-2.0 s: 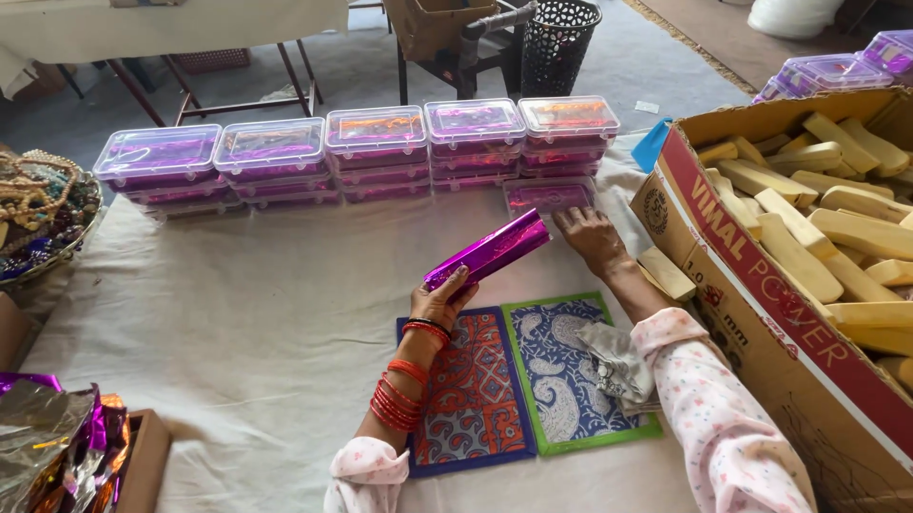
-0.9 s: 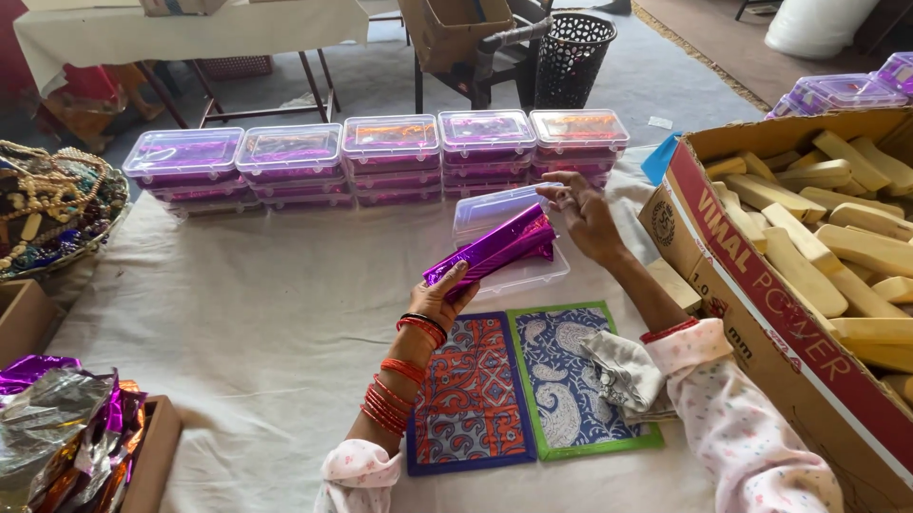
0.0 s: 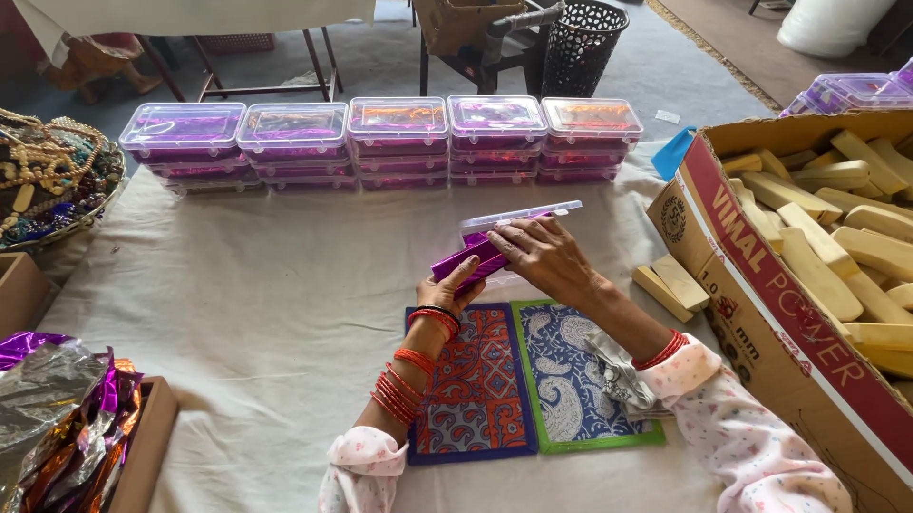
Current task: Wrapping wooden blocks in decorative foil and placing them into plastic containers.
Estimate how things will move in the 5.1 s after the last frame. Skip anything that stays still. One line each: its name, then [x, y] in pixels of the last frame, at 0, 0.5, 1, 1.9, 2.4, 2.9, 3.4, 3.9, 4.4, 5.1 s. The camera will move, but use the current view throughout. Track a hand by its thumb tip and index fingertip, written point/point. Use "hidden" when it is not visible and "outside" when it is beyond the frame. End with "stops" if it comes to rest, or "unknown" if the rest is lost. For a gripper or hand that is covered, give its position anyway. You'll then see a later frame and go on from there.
purple foil-wrapped block: [488, 254] [507, 245] [509, 255] [509, 257] [518, 260] [518, 260] [518, 260] [518, 260] [536, 237] [570, 226]
clear plastic container with hinged lid: [521, 245] [518, 248] [514, 249] [515, 250] [517, 257] [514, 253] [519, 249] [515, 249] [536, 231] [571, 222]
left hand: [472, 259]/[467, 260] [451, 250]/[459, 254] [453, 259]/[452, 257] [466, 270]/[462, 268] stops
right hand: [506, 266]/[491, 233] [517, 263]/[511, 227] [530, 264]/[520, 244] [527, 268]/[513, 243] [547, 232]/[540, 220] [523, 307]/[530, 250] [531, 284]/[504, 259] [524, 279]/[509, 260] [548, 258]/[535, 244] [565, 247]/[560, 233]

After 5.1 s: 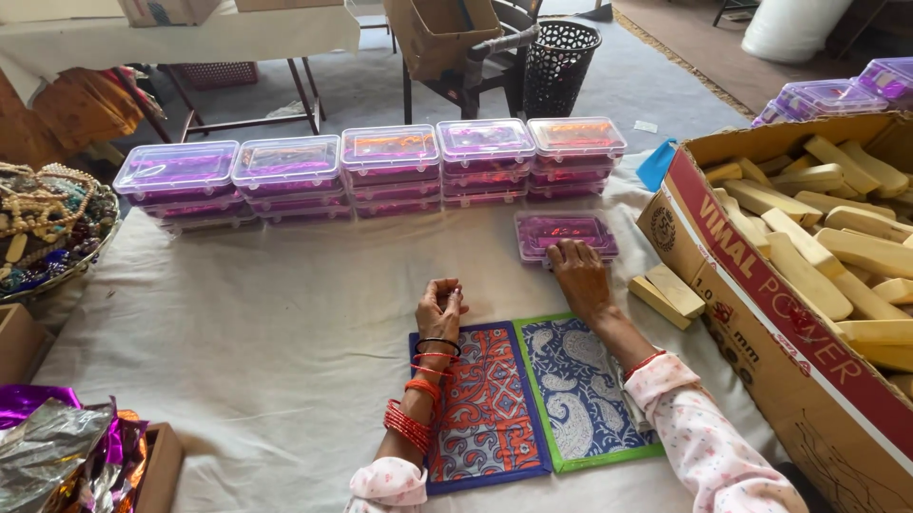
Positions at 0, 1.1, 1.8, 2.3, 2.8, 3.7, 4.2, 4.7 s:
purple foil-wrapped block: [565, 241] [573, 114] [574, 115] [575, 115] [571, 115] hidden hidden hidden
clear plastic container with hinged lid: [565, 237] [574, 116] [574, 116] [575, 115] [571, 115] [611, 119] stops
left hand: [457, 287]/[455, 281] [453, 288]/[457, 282] [457, 287]/[459, 279] [456, 285]/[460, 278] [454, 287]/[458, 280] [468, 299]/[467, 294] [542, 393]/[540, 368] [529, 480]/[531, 437]
right hand: [560, 261]/[554, 248] [577, 129]/[568, 119] [566, 125]/[561, 118] [568, 123]/[560, 116] [562, 130]/[562, 122] [907, 254]/[879, 223] outside [728, 206]/[712, 190]

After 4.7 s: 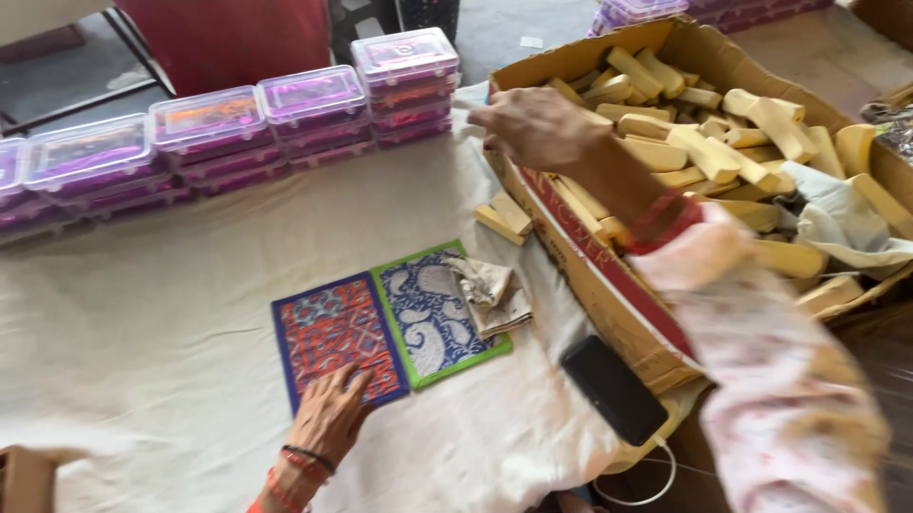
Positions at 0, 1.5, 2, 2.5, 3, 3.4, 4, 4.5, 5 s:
stained off-white cloth: [489, 295] [489, 295] [489, 295] [502, 288] [495, 289] [452, 352] [389, 312] [397, 337] [376, 336]
pale wooden block: [499, 227] [420, 296] [391, 309] stops
pale wooden block: [512, 214] [402, 285] [378, 307] stops
left hand: [370, 404]/[368, 370] [342, 382]/[350, 367] [338, 382]/[345, 370] [340, 386]/[348, 373] [382, 365]/[390, 352] [393, 329]/[430, 320] [377, 356]/[421, 348] [340, 343]/[361, 320] [311, 351]/[353, 322]
right hand: [487, 141]/[479, 126] [396, 261]/[384, 248] [448, 284]/[449, 242] [490, 303]/[494, 246] [502, 284]/[495, 264] [420, 326]/[407, 292] [376, 353]/[380, 318] [413, 329]/[399, 315] [353, 410]/[346, 363]

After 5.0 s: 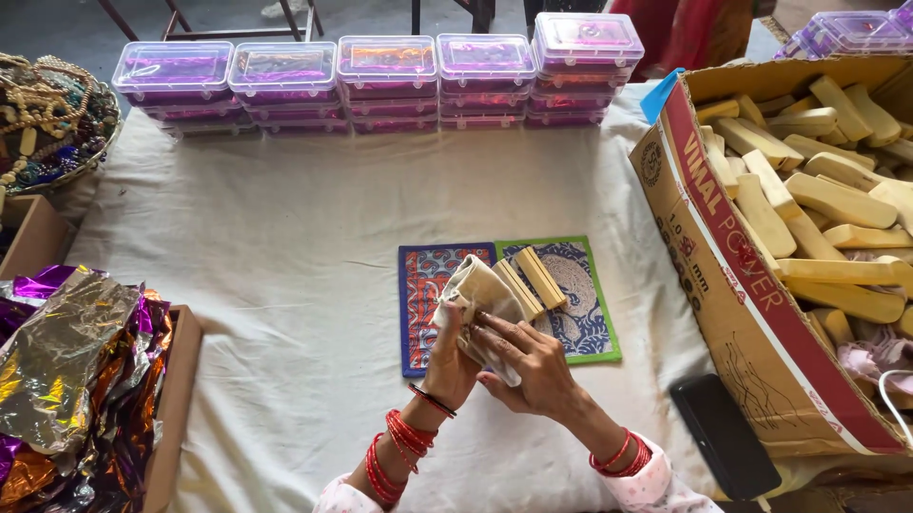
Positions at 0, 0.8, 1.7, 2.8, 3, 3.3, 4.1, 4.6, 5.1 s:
stained off-white cloth: [482, 306] [498, 337] [448, 305] [484, 323] [484, 318] [474, 303] [503, 270] [507, 275] [519, 300]
pale wooden block: [518, 288] [518, 288] [541, 257] [510, 293] [508, 293] [491, 299] [518, 274] [534, 264] [561, 264]
left hand: [445, 305]/[483, 287] [479, 335]/[504, 317] [440, 301]/[459, 288] [478, 330]/[503, 312] [469, 322]/[498, 306] [454, 304]/[493, 294] [483, 277]/[520, 273] [495, 289]/[521, 278] [495, 294]/[529, 289]
right hand: [477, 373]/[479, 326] [516, 315]/[508, 308] [533, 276]/[541, 235] [493, 319]/[512, 277] [505, 308]/[519, 270] [477, 326]/[488, 284] [514, 295]/[541, 257] [531, 282]/[557, 246] [552, 279]/[576, 243]

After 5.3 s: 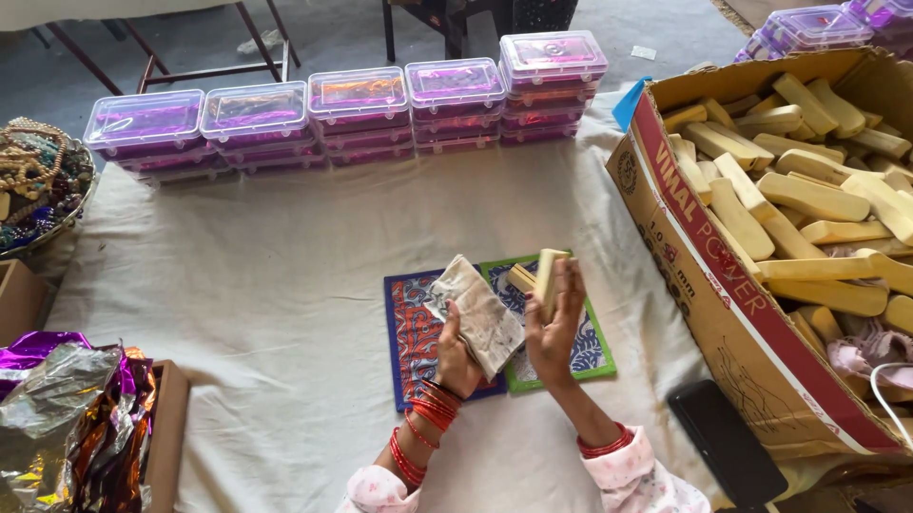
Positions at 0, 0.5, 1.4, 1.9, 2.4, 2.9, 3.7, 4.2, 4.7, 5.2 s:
stained off-white cloth: [475, 313] [463, 295] [461, 291] [490, 310] [499, 323] [491, 318] [467, 300] [488, 318] [483, 313] [452, 292]
pale wooden block: [548, 285] [489, 302] [485, 306] [516, 290] [532, 283] [516, 286] [491, 296] [512, 283] [511, 281] [477, 300]
left hand: [448, 302]/[478, 290] [457, 307]/[489, 288] [452, 299]/[481, 288] [484, 315]/[508, 302] [502, 326]/[520, 307] [497, 323]/[506, 302] [468, 307]/[494, 293] [494, 326]/[516, 307] [487, 319]/[507, 300] [452, 306]/[482, 289]
right hand: [534, 294]/[568, 262] [491, 331]/[495, 292] [495, 333]/[506, 294] [519, 309]/[539, 271] [529, 304]/[547, 266] [505, 317]/[519, 279] [504, 318]/[511, 282] [525, 298]/[529, 263] [514, 309]/[520, 271] [478, 341]/[476, 301]

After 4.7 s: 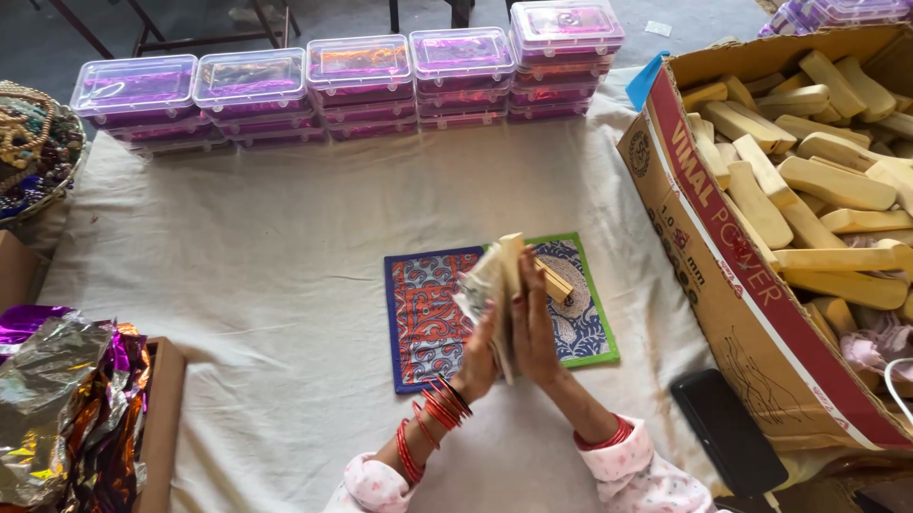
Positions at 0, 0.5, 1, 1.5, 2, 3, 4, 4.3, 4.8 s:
stained off-white cloth: [484, 299] [453, 276] [444, 273] [463, 281] [491, 303] [471, 278] [455, 279] [483, 297] [466, 285]
pale wooden block: [514, 268] [477, 286] [466, 306] [494, 286] [527, 262] [498, 287] [474, 298] [515, 273] [468, 305]
left hand: [488, 305]/[509, 286] [453, 291]/[484, 275] [430, 275]/[460, 262] [469, 288]/[493, 270] [494, 307]/[515, 290] [470, 294]/[498, 281] [448, 285]/[479, 275] [486, 302]/[509, 287] [445, 289]/[480, 281]
right hand: [516, 297]/[523, 258] [477, 328]/[476, 288] [476, 339]/[470, 299] [502, 316]/[516, 273] [528, 293]/[544, 244] [493, 323]/[505, 280] [487, 325]/[496, 281] [511, 301]/[525, 259] [481, 335]/[474, 301]

